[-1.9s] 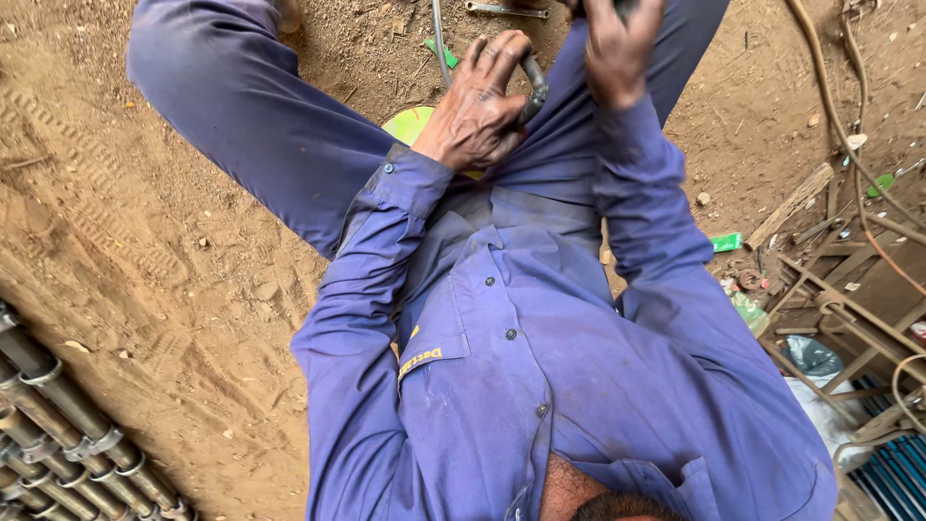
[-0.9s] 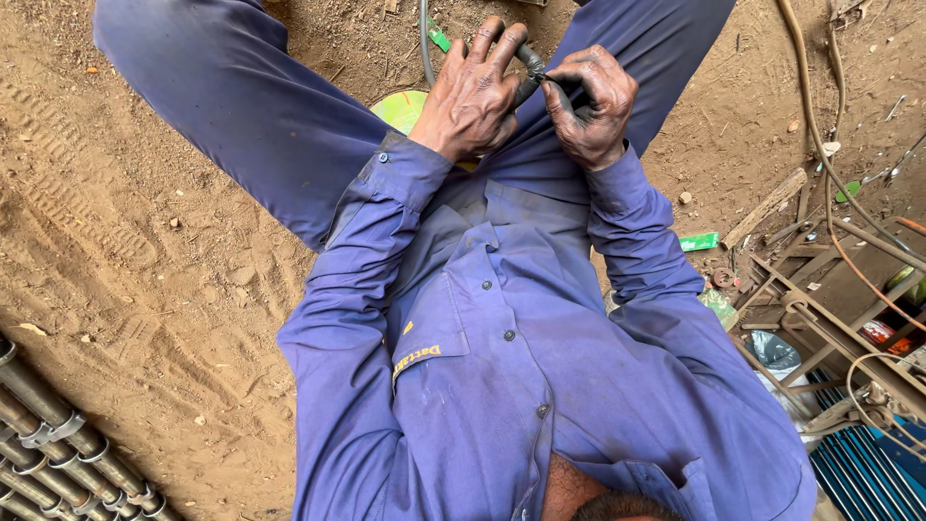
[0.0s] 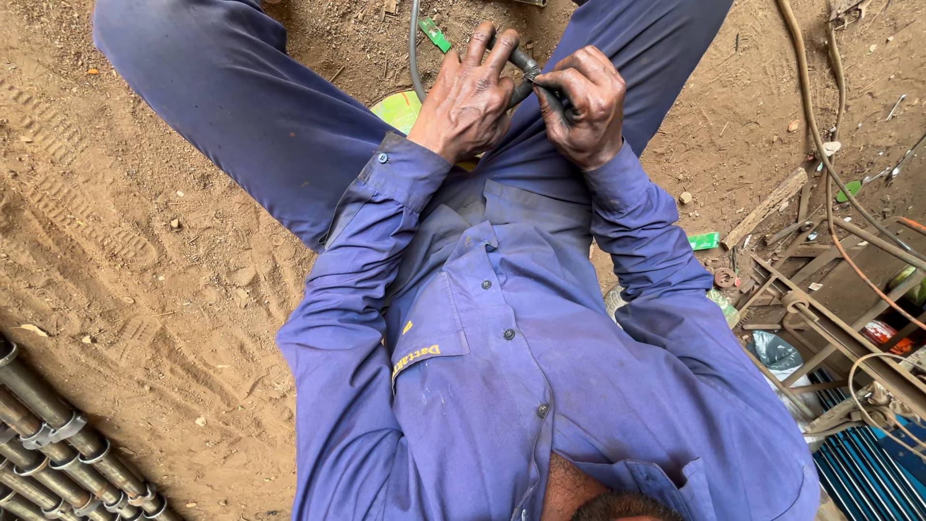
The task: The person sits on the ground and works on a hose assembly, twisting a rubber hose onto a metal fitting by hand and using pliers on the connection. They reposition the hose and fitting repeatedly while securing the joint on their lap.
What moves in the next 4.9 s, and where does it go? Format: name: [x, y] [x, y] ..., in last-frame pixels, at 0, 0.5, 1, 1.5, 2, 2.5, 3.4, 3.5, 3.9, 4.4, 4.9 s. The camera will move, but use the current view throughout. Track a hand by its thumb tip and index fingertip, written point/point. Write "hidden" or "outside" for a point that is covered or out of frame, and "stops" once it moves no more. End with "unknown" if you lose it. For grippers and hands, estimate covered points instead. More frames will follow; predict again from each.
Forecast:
grey rubber hose: [524, 64] [523, 63] [517, 57] [544, 52] [547, 83] [536, 97] [542, 36] [536, 34] [519, 61] [481, 25] outside
left hand: [502, 106]/[492, 94] [499, 109]/[503, 90] [492, 107]/[496, 93] [499, 104]/[508, 84] [531, 115]/[526, 98] [513, 99]/[519, 97] [511, 81]/[505, 81] [507, 79]/[501, 77] [502, 82]/[502, 61] [464, 29]/[419, 42] outside
right hand: [532, 86]/[544, 79] [532, 86]/[546, 79] [544, 86]/[556, 83] [583, 9]/[569, 5] outside/[576, 3] [600, 36]/[583, 42] outside outside [542, 32]/[555, 25] [540, 15]/[540, 23] [606, 46]/[601, 49]

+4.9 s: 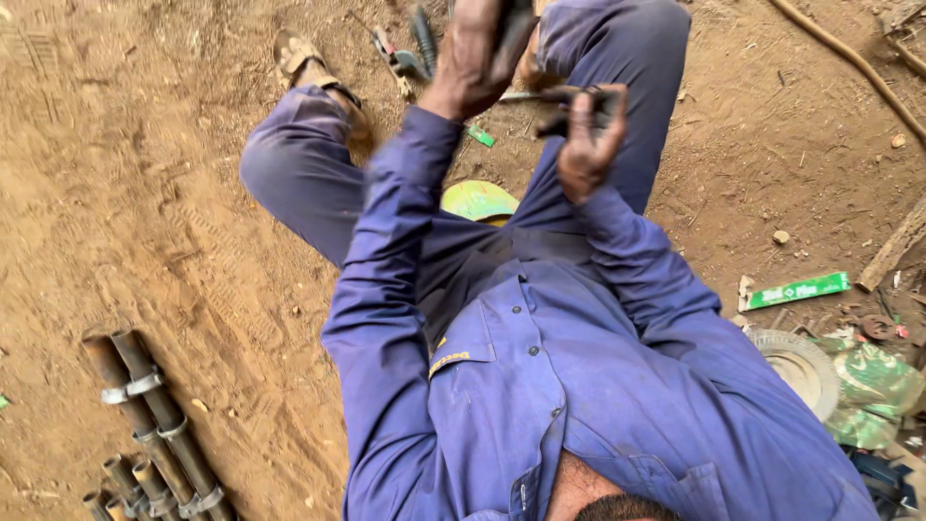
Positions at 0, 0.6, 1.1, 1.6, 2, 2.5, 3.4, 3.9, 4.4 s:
grey rubber hose: [515, 22] [422, 92] [493, 145] [455, 124] [415, 151] [437, 171] [451, 172] stops
left hand: [524, 23]/[518, 3] [456, 98]/[463, 108] [493, 142]/[493, 154] [475, 147]/[478, 149] [430, 182]/[429, 175] [449, 200]/[456, 195] [471, 206]/[470, 191] stops
right hand: [580, 96]/[579, 100] [520, 153]/[523, 156] [544, 160]/[546, 164] [517, 167]/[521, 170] [451, 165]/[458, 166] [444, 180]/[452, 178] [451, 165]/[463, 167] [451, 167]/[465, 169] [454, 170]/[469, 172]

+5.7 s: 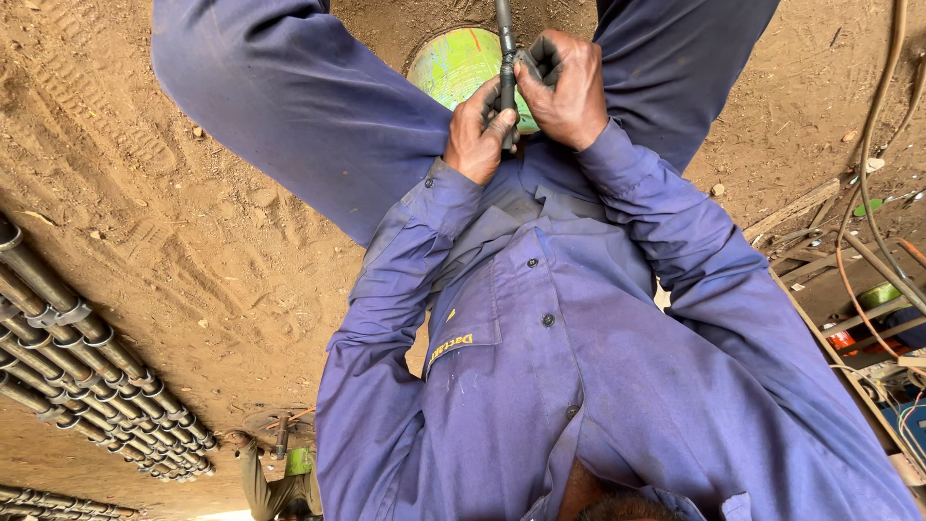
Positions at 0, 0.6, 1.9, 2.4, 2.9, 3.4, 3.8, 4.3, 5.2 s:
left hand: [511, 114]/[512, 76] [509, 107]/[513, 72] [498, 100]/[514, 72] [504, 101]/[513, 69] [506, 102]/[513, 71] [510, 102]/[515, 71] [512, 107]/[511, 64] [513, 106]/[515, 66] [476, 15]/[499, 37]
right hand: [518, 61]/[538, 69] [526, 64]/[539, 75] [515, 49]/[516, 64] [532, 49]/[530, 33] [517, 54]/[523, 47] [519, 49]/[529, 51] [522, 47]/[536, 51] [517, 57]/[531, 60] [517, 62]/[534, 63]

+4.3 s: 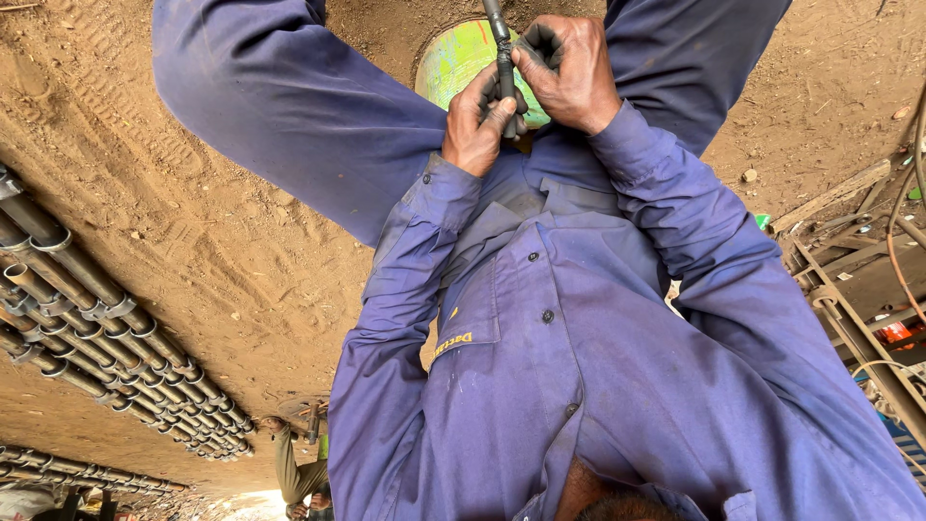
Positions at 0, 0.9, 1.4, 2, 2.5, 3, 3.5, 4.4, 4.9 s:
left hand: [513, 101]/[514, 60] [473, 10]/[498, 31] outside/[488, 24] [480, 7]/[493, 38] [483, 7]/[497, 36] [487, 7]/[500, 35] [493, 7]/[502, 37] [486, 13]/[503, 37] [479, 14]/[496, 42]
right hand: [514, 51]/[528, 53] [516, 56]/[533, 56] [516, 46]/[533, 50] [519, 46]/[531, 39] [528, 44]/[532, 37] [521, 53]/[534, 43] [527, 50]/[537, 44] [520, 68]/[535, 59] [518, 74]/[533, 68]

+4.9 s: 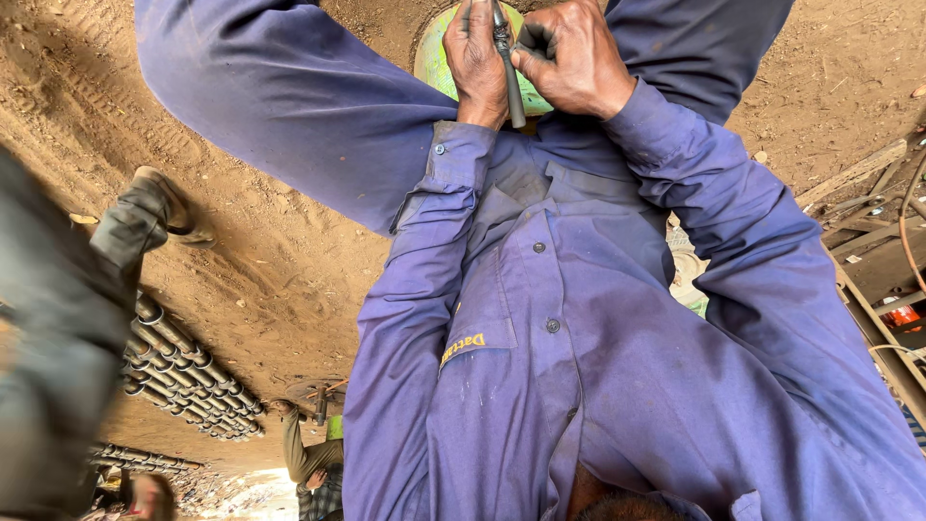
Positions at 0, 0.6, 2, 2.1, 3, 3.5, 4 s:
grey rubber hose: [502, 41] [498, 38] [494, 34] [494, 34] [464, 21] [475, 12] [491, 19]
left hand: outside/[498, 24] outside/[493, 24] outside/[486, 16] outside/[484, 14] outside outside outside
right hand: [520, 58]/[537, 52] [517, 68]/[531, 61] [524, 93]/[534, 83] [524, 94]/[534, 84] [537, 103]/[544, 97] [545, 47]/[543, 50] [538, 64]/[534, 55]

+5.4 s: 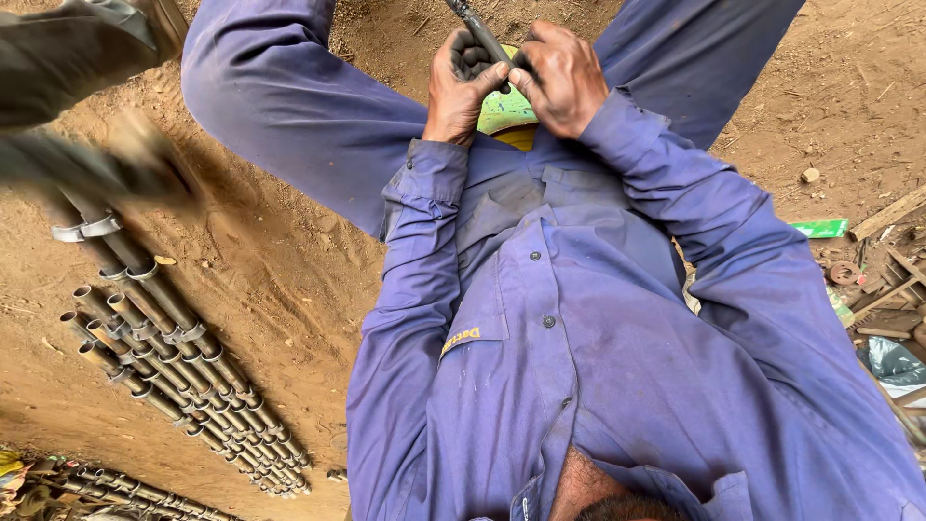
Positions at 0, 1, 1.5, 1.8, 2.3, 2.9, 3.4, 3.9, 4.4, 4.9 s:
grey rubber hose: [480, 32] [485, 25] [480, 9] [487, 6] [493, 11] [495, 8] [486, 7] [472, 5] [490, 43] [492, 36]
left hand: [506, 63]/[491, 43] [501, 51]/[492, 27] [503, 60]/[494, 43] [499, 63]/[485, 26] [488, 58]/[490, 38] [503, 51]/[493, 37] [499, 49]/[482, 14] [500, 57]/[502, 23] [492, 53]/[487, 40] [493, 54]/[491, 50]
right hand: [509, 74]/[528, 67] [522, 41]/[538, 50] [504, 48]/[521, 22] [499, 51]/[508, 27] [507, 40]/[507, 31] [511, 29]/[523, 16] [509, 69]/[516, 44] [516, 54]/[525, 42] [508, 46]/[519, 42] [510, 30]/[520, 26]

